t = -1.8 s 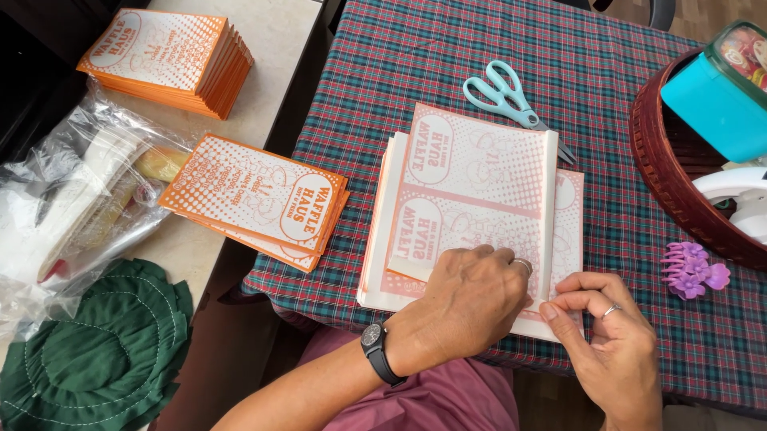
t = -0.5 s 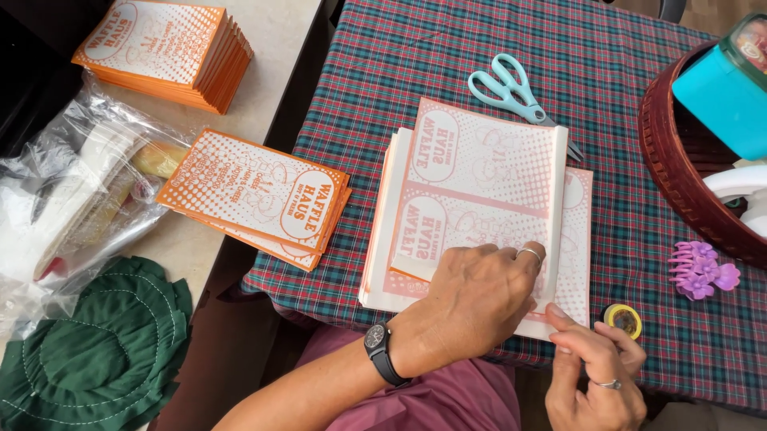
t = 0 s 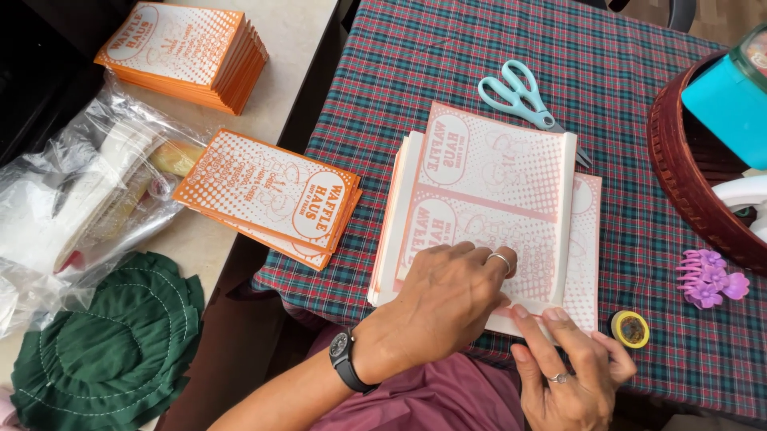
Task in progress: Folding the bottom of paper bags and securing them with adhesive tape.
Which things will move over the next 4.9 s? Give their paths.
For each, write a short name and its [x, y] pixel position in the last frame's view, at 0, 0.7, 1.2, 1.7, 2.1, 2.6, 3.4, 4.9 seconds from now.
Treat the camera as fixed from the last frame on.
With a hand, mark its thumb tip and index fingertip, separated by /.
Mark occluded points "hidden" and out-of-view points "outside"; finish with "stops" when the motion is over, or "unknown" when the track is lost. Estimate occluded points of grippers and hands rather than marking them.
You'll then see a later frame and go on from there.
left hand: [504, 296]/[498, 275] [487, 296]/[478, 274] [421, 282]/[399, 280] [413, 277]/[394, 279] [413, 278]/[394, 283] [402, 268]/[409, 272] [432, 332]/[447, 290] [475, 304]/[427, 307]
right hand: [517, 344]/[522, 311] [503, 341]/[505, 308] [497, 338]/[501, 308] [498, 334]/[503, 309] [501, 332]/[503, 309] [505, 328]/[506, 306] [512, 335]/[500, 311] [512, 328]/[501, 314]

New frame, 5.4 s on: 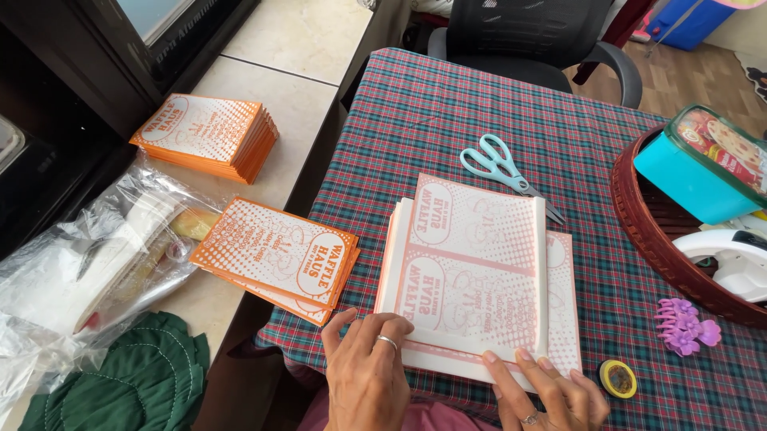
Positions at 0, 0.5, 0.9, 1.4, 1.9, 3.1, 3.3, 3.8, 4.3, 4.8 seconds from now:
left hand: [381, 333]/[406, 330] [406, 353]/[423, 340] [455, 380]/[441, 340] [458, 351]/[438, 340] [410, 323]/[412, 326] [421, 322]/[415, 326] [407, 315]/[410, 324] [405, 316]/[409, 310] [394, 324]/[393, 298] [378, 318]/[393, 302]
right hand: [503, 371]/[491, 359] [505, 369]/[494, 357] [503, 371]/[492, 355] [506, 376]/[491, 353] [506, 377]/[489, 355] [505, 375]/[491, 355] [505, 377]/[492, 355] [504, 376]/[492, 355] [502, 377]/[507, 359] [504, 375]/[503, 353]

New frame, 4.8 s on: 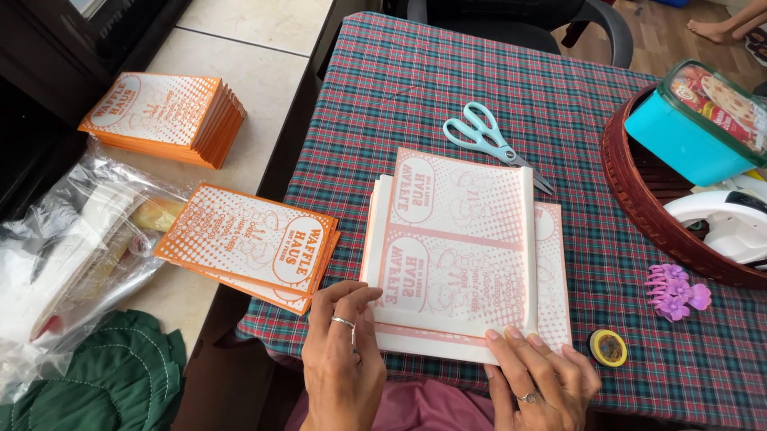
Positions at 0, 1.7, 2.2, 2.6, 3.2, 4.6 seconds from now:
orange and white Waffle Haus paper bag: [457, 237] [446, 275] [440, 286] [437, 379] [459, 430] [435, 422]
left hand: [360, 310]/[374, 292] [505, 388]/[499, 378] [510, 389]/[506, 387] outside [463, 394]/[471, 362] [432, 374]/[429, 371]
right hand: [495, 357]/[493, 336] [529, 375]/[523, 378] [529, 381]/[533, 373] [534, 352]/[533, 321] [483, 403]/[487, 384] outside

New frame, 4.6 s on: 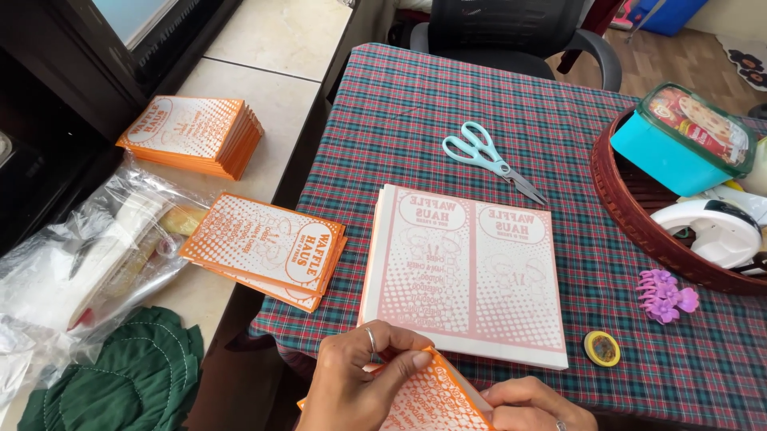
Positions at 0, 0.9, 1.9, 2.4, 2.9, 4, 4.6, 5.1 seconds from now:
orange and white Waffle Haus paper bag: [431, 401] [433, 397] [446, 393] [446, 395] [441, 326] [458, 263] stops
left hand: [429, 355]/[426, 353] [431, 355]/[430, 348] [430, 357]/[429, 350] [436, 369]/[430, 365] [528, 375]/[539, 384] [438, 340]/[439, 334] [435, 331]/[433, 328] [428, 327]/[433, 322]
right hand: [494, 426]/outside [481, 414]/[490, 414] [483, 415]/[494, 377] [486, 404]/[480, 390] [593, 412]/[590, 372] [504, 338]/[493, 324] stops

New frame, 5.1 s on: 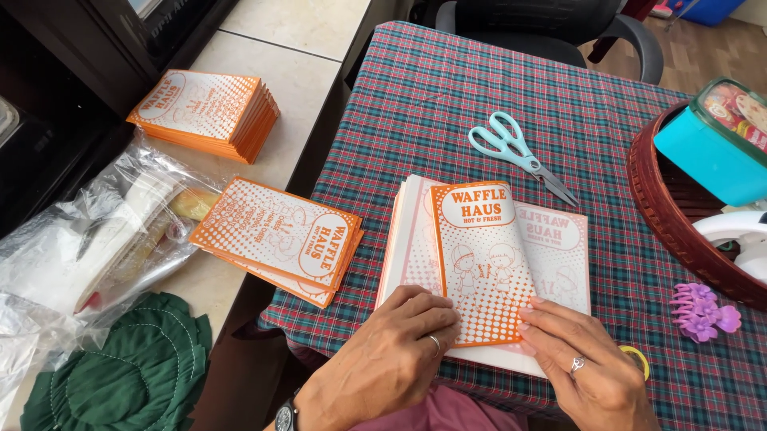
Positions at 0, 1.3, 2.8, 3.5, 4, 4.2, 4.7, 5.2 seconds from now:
orange and white Waffle Haus paper bag: [484, 263] [483, 262] [487, 261] [483, 260] [484, 261] [489, 261] [497, 274] [498, 277]
small yellow tape roll: [635, 360] [635, 360] [628, 363] [554, 323] [530, 286] [533, 287] [534, 220] [532, 227]
left hand: [453, 336]/[457, 331] [462, 328]/[454, 303] [466, 331]/[456, 299] [464, 335]/[470, 301] [463, 335]/[466, 309] [463, 335]/[472, 307] [461, 340]/[485, 315] [460, 344]/[487, 316]
right hand: [526, 347]/[520, 332] [520, 334]/[519, 322] [626, 354]/[644, 351] [532, 340]/[553, 317] [507, 304]/[517, 284] [510, 304]/[520, 284] [513, 236]/[523, 213] [511, 243]/[518, 220]

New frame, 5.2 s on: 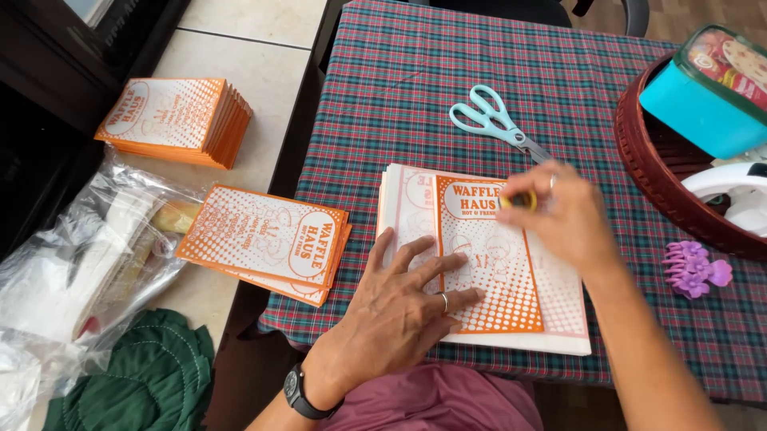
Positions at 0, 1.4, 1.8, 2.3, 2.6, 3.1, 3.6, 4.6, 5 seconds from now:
orange and white Waffle Haus paper bag: [487, 255] [494, 247] [496, 246] [490, 245] [473, 239] [473, 249] [479, 240] [402, 296] [271, 237]
small yellow tape roll: [518, 200] [577, 309] [605, 310] [529, 220] [452, 258] [437, 240] [485, 273] [649, 310] [642, 311]
left hand: [454, 324]/[478, 295] [465, 322]/[457, 251] [464, 324]/[460, 258] [466, 322]/[459, 262] [468, 323]/[429, 279] [466, 323]/[429, 275] [467, 321]/[452, 289] [314, 360]/[336, 341] [209, 241]/[156, 226]
right hand: [499, 218]/[504, 194] [542, 331]/[555, 316] [570, 329]/[579, 315] [505, 241]/[515, 219] [430, 277]/[438, 261] [423, 253]/[431, 238] [467, 292]/[480, 279] [623, 302]/[642, 301] [613, 306]/[639, 302]

